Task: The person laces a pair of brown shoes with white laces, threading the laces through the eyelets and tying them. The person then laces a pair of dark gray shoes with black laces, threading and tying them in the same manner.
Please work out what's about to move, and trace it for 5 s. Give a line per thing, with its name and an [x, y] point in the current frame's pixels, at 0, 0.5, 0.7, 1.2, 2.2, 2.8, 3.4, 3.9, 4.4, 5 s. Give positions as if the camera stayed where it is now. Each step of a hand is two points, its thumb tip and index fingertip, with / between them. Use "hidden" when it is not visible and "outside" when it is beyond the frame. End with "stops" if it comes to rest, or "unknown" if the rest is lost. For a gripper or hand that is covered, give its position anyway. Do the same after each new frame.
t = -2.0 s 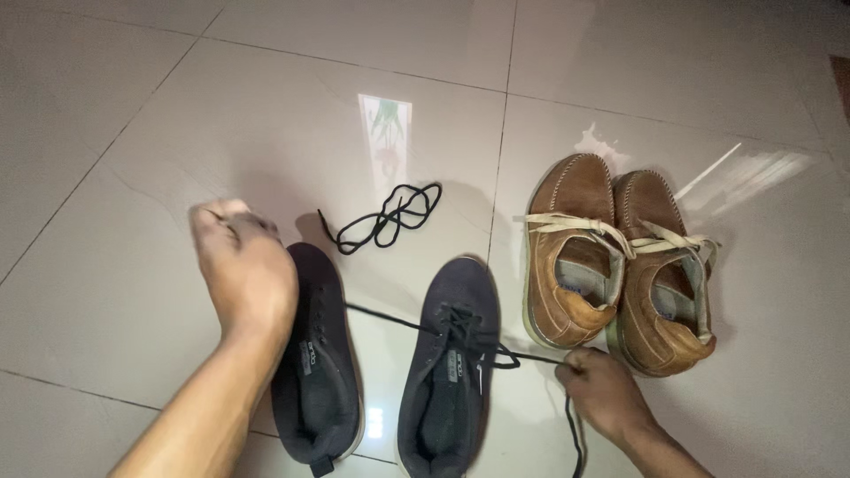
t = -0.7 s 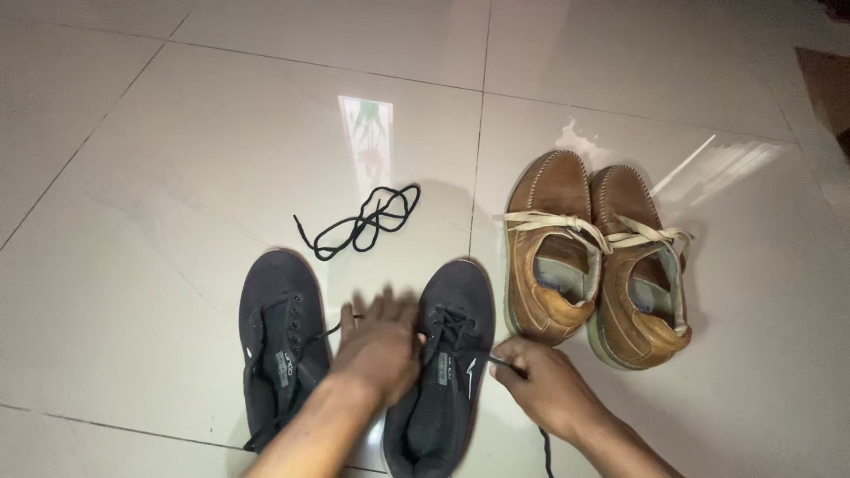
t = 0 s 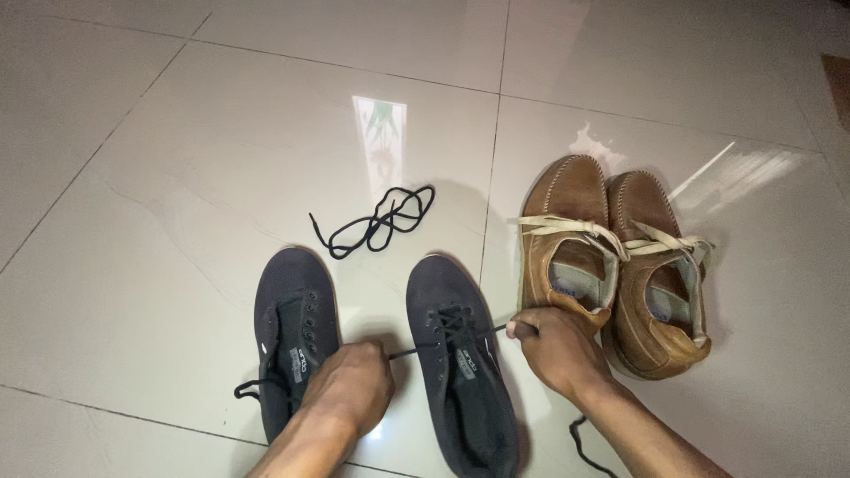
dark gray sneaker: [461, 364] [450, 379] [450, 379] [450, 379] [450, 379] [463, 367] [470, 367] [472, 366] [467, 363] [460, 348]
black shoelace: [457, 336] [409, 341] [426, 355] [402, 336] [479, 326] [460, 330] [464, 331] [468, 327] [480, 328] [507, 328]
left hand: [371, 373]/[376, 377] [410, 282]/[427, 300] [379, 265]/[396, 269] [361, 269]/[379, 269] [474, 302]/[466, 288] [455, 345]/[443, 354] [461, 342]/[463, 346] [460, 338]/[467, 344] [465, 354]/[455, 330] [490, 362]/[473, 370]
right hand: [517, 329]/[511, 330] [461, 330]/[437, 322] [444, 377]/[422, 398] [456, 363]/[431, 362] [484, 331]/[490, 329] [480, 370]/[482, 339] [494, 362]/[484, 344] [493, 345]/[479, 340] [507, 330]/[504, 337] [626, 335]/[613, 324]

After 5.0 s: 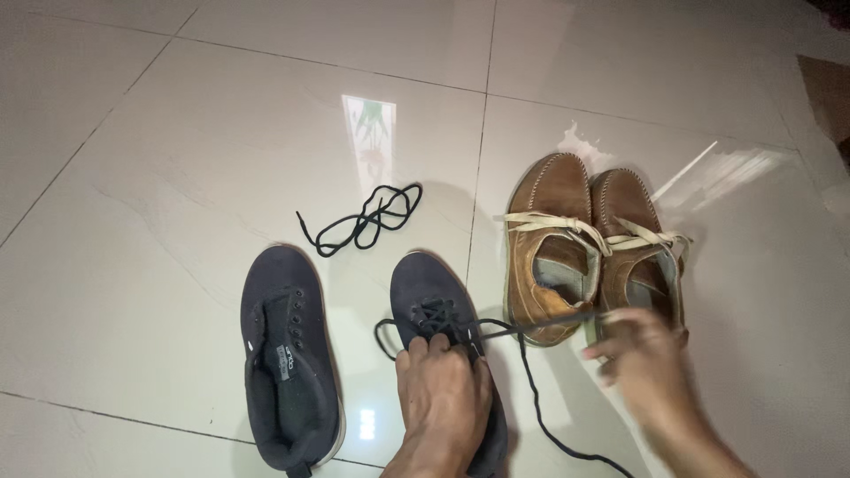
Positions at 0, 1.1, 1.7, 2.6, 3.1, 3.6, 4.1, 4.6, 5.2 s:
dark gray sneaker: [449, 348] [447, 351] [447, 350] [450, 366] [450, 366] [450, 366] [450, 366] [452, 365] [445, 366]
black shoelace: [498, 329] [501, 343] [471, 329] [502, 290] [516, 300] [486, 328] [470, 329] [451, 337] [444, 331]
left hand: [480, 363]/[464, 370] [477, 373]/[472, 383] [474, 367]/[466, 386] [505, 327]/[510, 306] [494, 313]/[490, 340] [467, 310]/[455, 314] [467, 317]/[436, 307] [446, 374]/[425, 356] [426, 365]/[438, 362]
right hand: [615, 335]/[603, 324] [575, 373]/[576, 381] [489, 355]/[491, 357] [514, 258]/[513, 293] [570, 258]/[546, 266] [470, 342]/[455, 305] [460, 334]/[457, 321] [470, 349]/[468, 340] [448, 353]/[451, 347]

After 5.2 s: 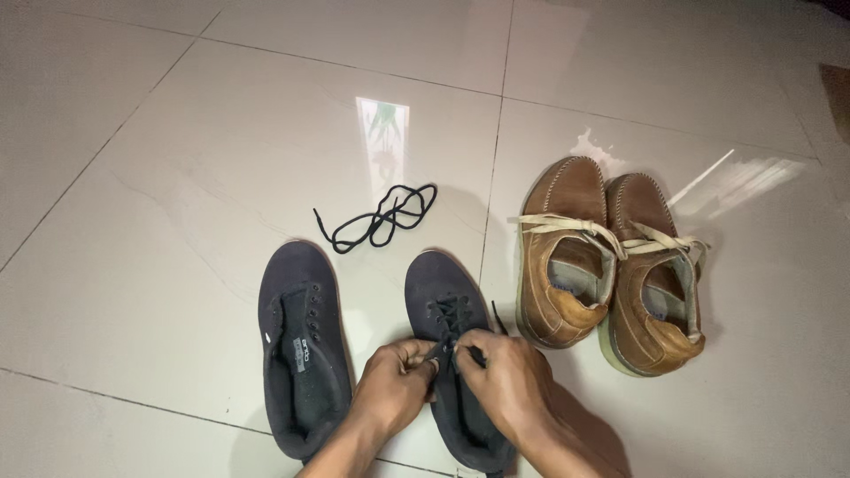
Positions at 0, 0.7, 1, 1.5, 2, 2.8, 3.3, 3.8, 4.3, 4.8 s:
dark gray sneaker: [454, 362] [452, 363] [452, 361] [450, 361] [451, 364] [456, 365] [459, 364] [461, 355] [462, 357] [470, 352]
black shoelace: [454, 328] [450, 330] [455, 326] [450, 326] [449, 327] [427, 332] [455, 335] [457, 325] [464, 325] [464, 318]
left hand: [436, 361]/[447, 359] [435, 361]/[443, 357] [437, 360]/[446, 354] [434, 359]/[443, 357] [429, 343]/[442, 355] [260, 211]/[275, 211] [432, 357]/[426, 341] [341, 321]/[346, 324] [413, 267]/[422, 308] [461, 344]/[465, 344]
right hand: [458, 349]/[460, 344] [460, 351]/[459, 342] [463, 352]/[463, 347] [460, 354]/[458, 343] [456, 353]/[454, 357] [537, 356]/[520, 331] [503, 350]/[502, 360] [519, 341]/[516, 349] [508, 311]/[502, 300] [489, 366]/[489, 352]

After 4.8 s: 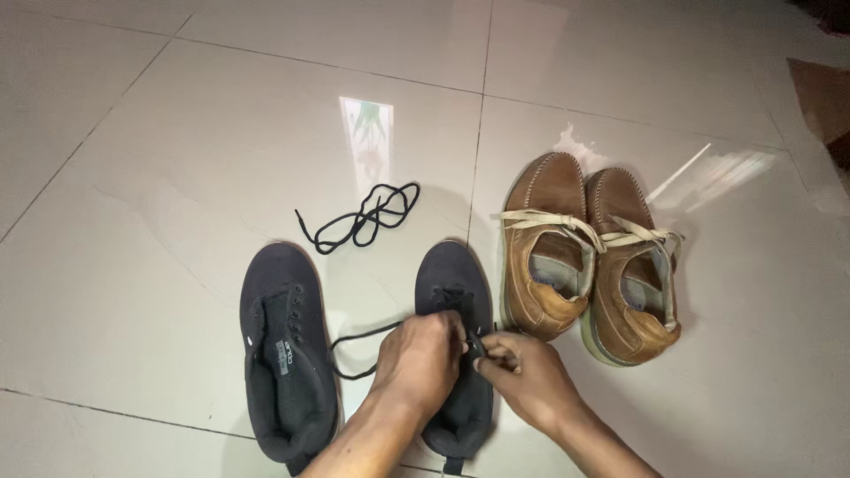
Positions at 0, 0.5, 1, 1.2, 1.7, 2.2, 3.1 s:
dark gray sneaker: [461, 353] [461, 353] [458, 353] [459, 352] [449, 342] [449, 347] [444, 347]
black shoelace: [454, 319] [452, 314] [453, 313] [455, 313] [476, 335] [464, 333] [493, 351]
left hand: [451, 346]/[456, 345] [456, 348]/[463, 350] [459, 349]/[468, 344] [461, 352]/[462, 350] [472, 381]/[456, 390] [472, 365]/[464, 387] [458, 356]/[455, 376]
right hand: [480, 366]/[480, 352] [486, 364]/[480, 353] [487, 348]/[477, 346] [490, 348]/[484, 353] [543, 336]/[537, 345] [506, 357]/[507, 335] [571, 373]/[577, 382]

